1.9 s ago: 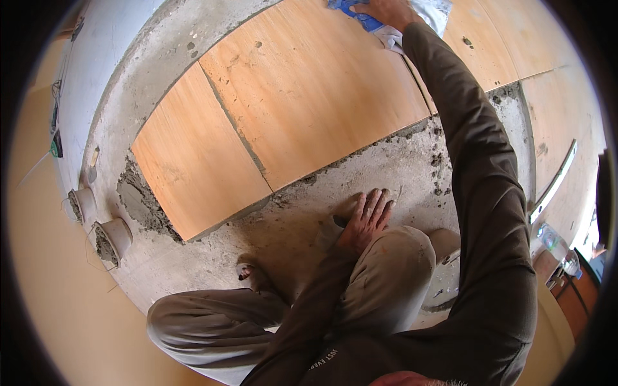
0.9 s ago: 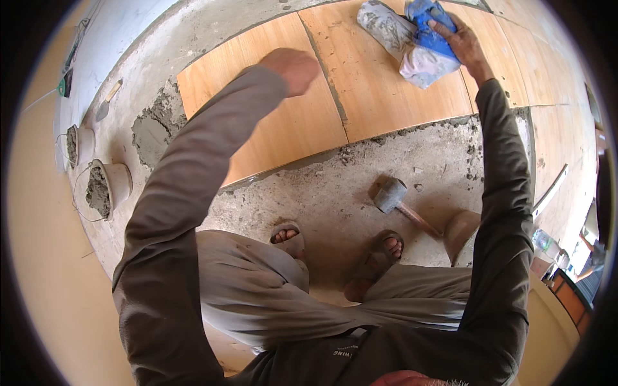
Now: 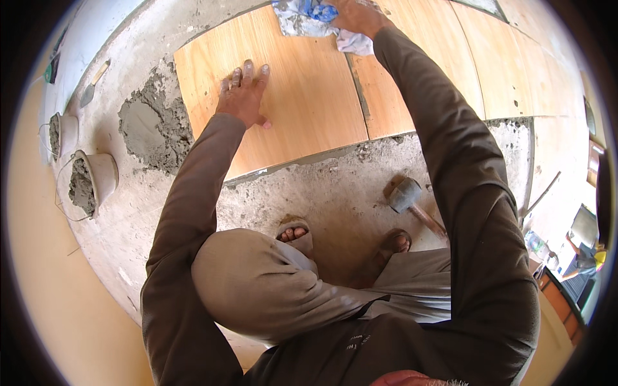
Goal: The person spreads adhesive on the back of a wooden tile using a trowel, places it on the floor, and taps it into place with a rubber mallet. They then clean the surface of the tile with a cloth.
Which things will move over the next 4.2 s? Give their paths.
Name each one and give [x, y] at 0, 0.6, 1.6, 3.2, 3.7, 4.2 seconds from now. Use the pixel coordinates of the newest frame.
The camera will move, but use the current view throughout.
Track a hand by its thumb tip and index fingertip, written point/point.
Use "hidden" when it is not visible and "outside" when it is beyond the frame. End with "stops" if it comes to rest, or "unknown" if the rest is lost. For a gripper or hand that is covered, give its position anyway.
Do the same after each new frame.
blue and white cloth: [314, 19] [409, 186] outside [455, 59] [465, 72] [465, 72]
right hand: [334, 24]/[323, 4] [419, 168]/[404, 147] [363, 14]/outside [464, 64]/[466, 54] [377, 72]/[387, 51] [378, 73]/[388, 53]

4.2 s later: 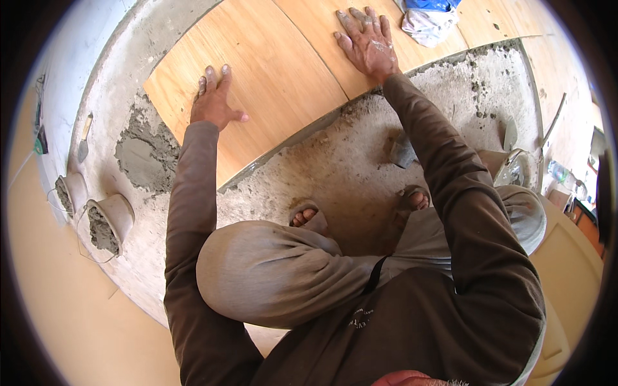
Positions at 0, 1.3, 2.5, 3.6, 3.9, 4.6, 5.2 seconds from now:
blue and white cloth: [430, 15] [430, 15] [430, 15] [326, 45] [419, 119] outside outside
right hand: [338, 36]/[341, 13] [336, 35]/[339, 12] [247, 40]/[246, 15] [332, 60]/[326, 54] [406, 87]/[397, 80] outside outside

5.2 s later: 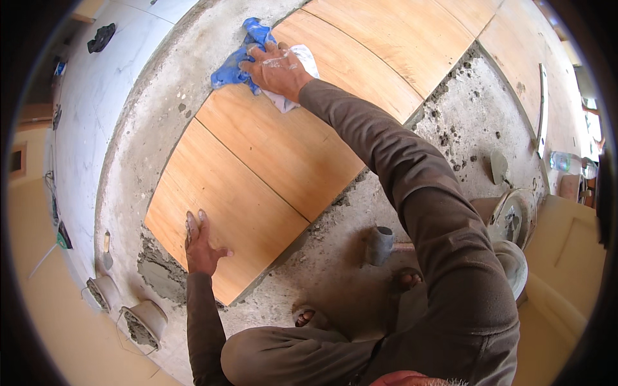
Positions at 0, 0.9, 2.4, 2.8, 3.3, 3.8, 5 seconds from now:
blue and white cloth: [256, 68] [359, 67] [239, 177] [331, 104] [326, 71] stops
left hand: [229, 254]/[200, 212] [225, 252]/[200, 210] [233, 242]/[205, 203] [234, 238]/[205, 196] stops
right hand: [261, 64]/[251, 56] [343, 83]/[348, 64] [254, 203]/[235, 191] [289, 102]/[271, 67] [312, 155]/[306, 122] unknown

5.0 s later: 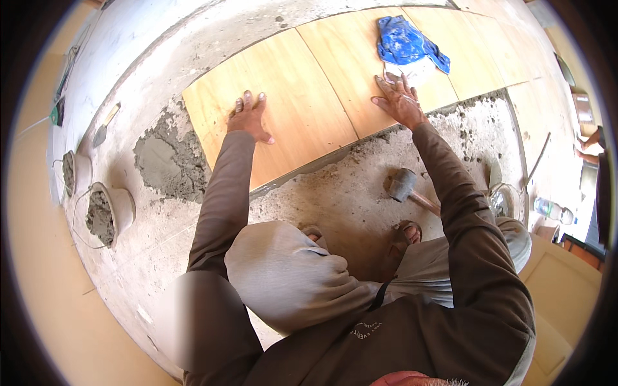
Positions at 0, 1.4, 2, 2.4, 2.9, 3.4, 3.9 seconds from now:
blue and white cloth: [408, 48] [408, 48] [408, 48] [408, 48] [397, 49] [382, 60] [351, 72]
left hand: [267, 142]/[261, 94] [272, 137]/[260, 102] [274, 139]/[263, 104] [265, 138]/[257, 105] [317, 247]/[318, 231] [335, 260]/[333, 242] [334, 266]/[331, 247]
right hand: [372, 102]/[377, 78] [369, 90]/[372, 69] [365, 90]/[369, 66] [354, 90]/[362, 65] [384, 53]/[397, 33] [384, 51]/[391, 43] [453, 184]/[442, 158]

